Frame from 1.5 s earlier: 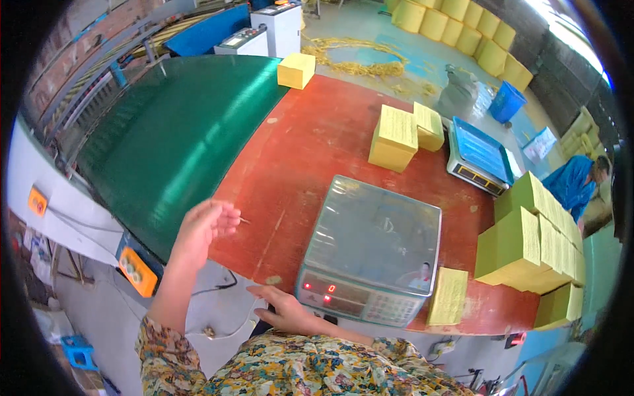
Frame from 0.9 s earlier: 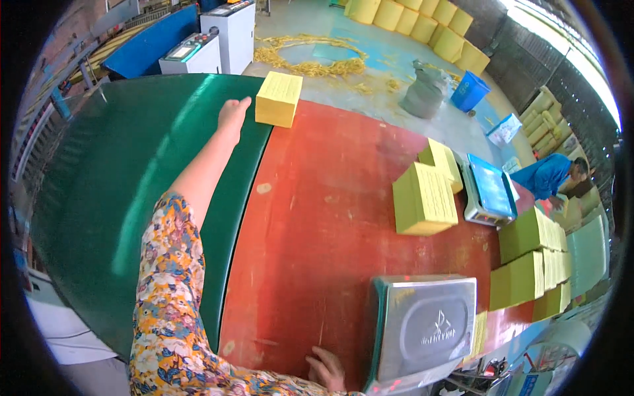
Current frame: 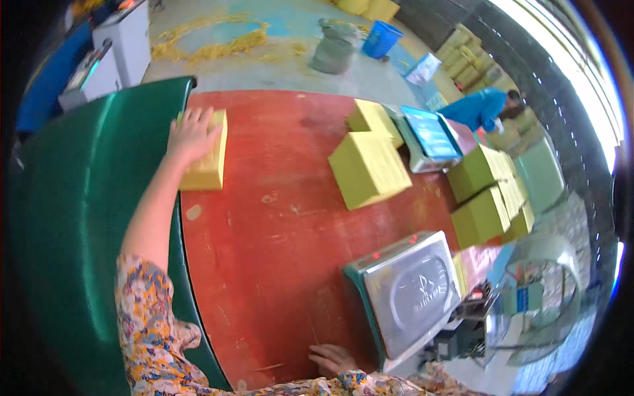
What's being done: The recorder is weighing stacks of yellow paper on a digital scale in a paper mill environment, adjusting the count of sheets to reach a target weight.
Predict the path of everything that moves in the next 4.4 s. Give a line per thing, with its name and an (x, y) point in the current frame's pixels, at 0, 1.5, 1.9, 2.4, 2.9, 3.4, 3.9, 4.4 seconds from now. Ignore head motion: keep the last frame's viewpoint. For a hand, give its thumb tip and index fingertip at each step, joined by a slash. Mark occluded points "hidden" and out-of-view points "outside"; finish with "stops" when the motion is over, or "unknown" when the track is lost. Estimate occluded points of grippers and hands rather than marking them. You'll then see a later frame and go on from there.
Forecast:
tall yellow paper stack: (203, 153) outside outside (436, 351) (457, 280) (441, 298) stops
medium yellow paper stack: (375, 121) (375, 121) (375, 121) (375, 121) (375, 121) (375, 121) (366, 128) (347, 126)
left hand: (219, 129)/(208, 109) outside outside (422, 375)/(411, 367) (414, 301)/(411, 289) (356, 363)/(345, 356) (330, 360)/(315, 355) (367, 173)/(356, 142)
right hand: (320, 367)/(311, 357) outside/(310, 386) (361, 381)/(351, 381) (422, 353)/(411, 338) (473, 279)/(472, 261) (459, 271)/(457, 254) (390, 135)/(389, 133) (367, 129)/(366, 128)

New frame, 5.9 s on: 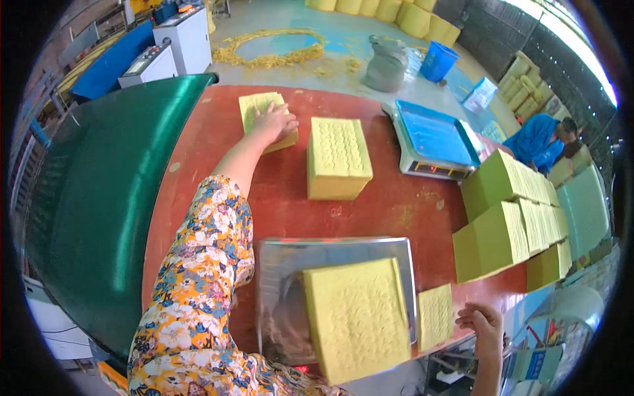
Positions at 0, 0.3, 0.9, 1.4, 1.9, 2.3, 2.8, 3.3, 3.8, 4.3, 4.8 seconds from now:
medium yellow paper stack: (266, 121) (231, 157) (168, 258) (183, 257) (194, 350) (199, 361) (183, 313) (188, 308) (186, 310) (180, 307) (192, 313)
left hand: (298, 126)/(293, 120) (258, 177)/(257, 165) (147, 227)/(137, 203) (169, 241)/(177, 243) (180, 353)/(183, 346) (178, 367)/(194, 357) (187, 336)/(164, 291) (196, 339)/(171, 293) (190, 335)/(174, 303) (186, 333)/(180, 310) (188, 338)/(176, 306)
right hand: (471, 315)/(466, 307) (470, 347)/(462, 338) outside/(250, 395) (182, 271)/(199, 253) (219, 369)/(230, 346) (241, 381)/(242, 360) (196, 345)/(203, 296) (191, 348)/(220, 297) (192, 355)/(219, 294) (183, 341)/(204, 290) (195, 338)/(217, 298)

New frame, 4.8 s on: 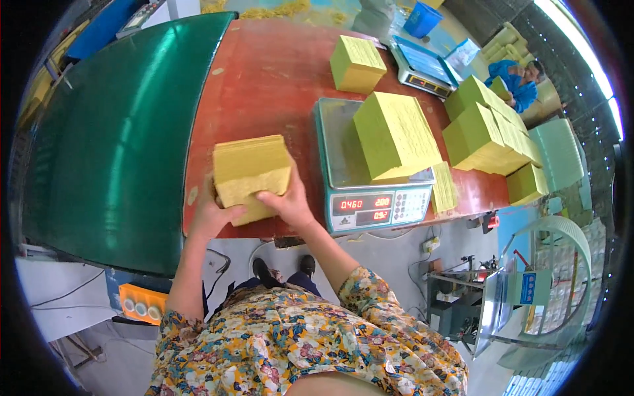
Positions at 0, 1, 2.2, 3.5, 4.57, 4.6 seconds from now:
medium yellow paper stack: (252, 176) (445, 112) (426, 128) stops
left hand: (244, 206)/(231, 177) (424, 88)/(406, 100) (402, 94)/(392, 104) (313, 159)/(313, 148) unknown
right hand: (259, 195)/(281, 153) (449, 81)/(424, 89) (430, 97)/(411, 104) (454, 168)/(438, 163) (370, 291)/(362, 290) (375, 287)/(366, 286)

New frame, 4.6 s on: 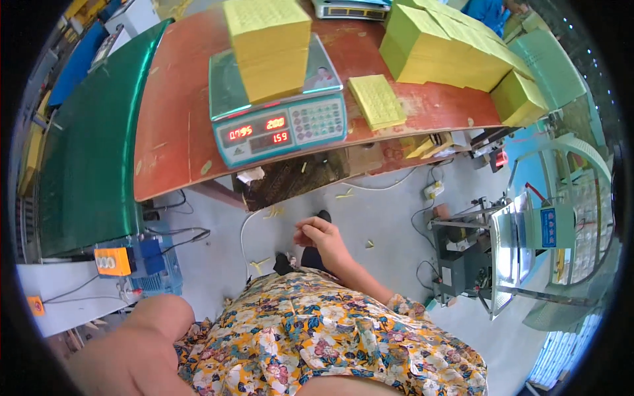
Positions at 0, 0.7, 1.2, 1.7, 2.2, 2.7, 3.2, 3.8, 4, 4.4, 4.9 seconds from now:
thin yellow paper stack: (376, 102) (378, 101) (399, 118) (393, 101) (401, 94) (417, 81) (379, 67) outside (265, 2) (263, 7) (263, 9)
right hand: (305, 226)/(297, 225) (397, 130)/(401, 123) (400, 140)/(400, 130) (395, 113)/(401, 94) (394, 109)/(396, 100) (411, 99)/(408, 91) (396, 73)/(376, 37) outside outside outside/(288, 1) (281, 1)/(285, 5)

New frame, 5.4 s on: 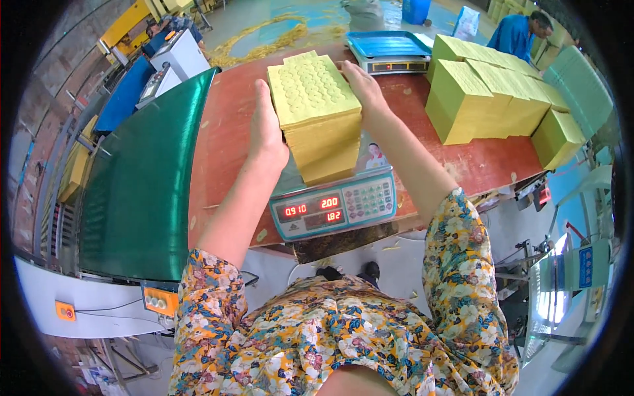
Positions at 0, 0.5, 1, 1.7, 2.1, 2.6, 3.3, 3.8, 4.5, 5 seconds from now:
left hand: (257, 82)/(288, 79) (236, 97)/(255, 94) (201, 175)/(215, 172) (233, 164)/(240, 153) (245, 160)/(259, 151) (229, 141)/(240, 137) (293, 127)/(300, 97) (205, 138)/(217, 122) (202, 120)/(214, 108) (244, 91)/(251, 88)
right hand: (349, 63)/(338, 66) (359, 71)/(342, 75) (405, 132)/(392, 133) (412, 132)/(402, 132) (381, 115)/(370, 92) (361, 93)/(362, 78) (365, 82)/(355, 75) (423, 156)/(416, 149) (427, 187)/(424, 180) (435, 199)/(433, 194)

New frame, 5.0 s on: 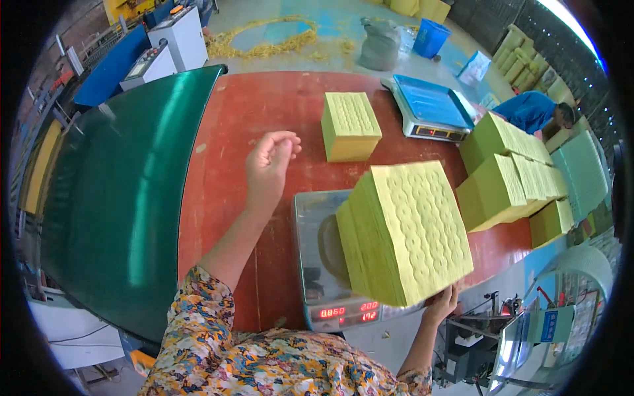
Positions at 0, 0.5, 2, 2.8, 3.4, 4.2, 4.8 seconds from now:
few yellow paper sheets: (352, 115) (347, 110) (313, 365) (412, 346) (416, 200) (407, 204) (420, 221)
left hand: (286, 140)/(296, 136) (351, 136)/(349, 126) (281, 393)/(283, 389) (320, 348)/(317, 315) (370, 186)/(363, 201) (371, 202)/(360, 219) (261, 329)/(268, 330)
right hand: (449, 284)/(448, 278) (446, 289)/(445, 284) (351, 346)/(317, 347) (448, 326)/(435, 298) (446, 189)/(430, 170) (437, 202)/(436, 177) (467, 281)/(462, 274)

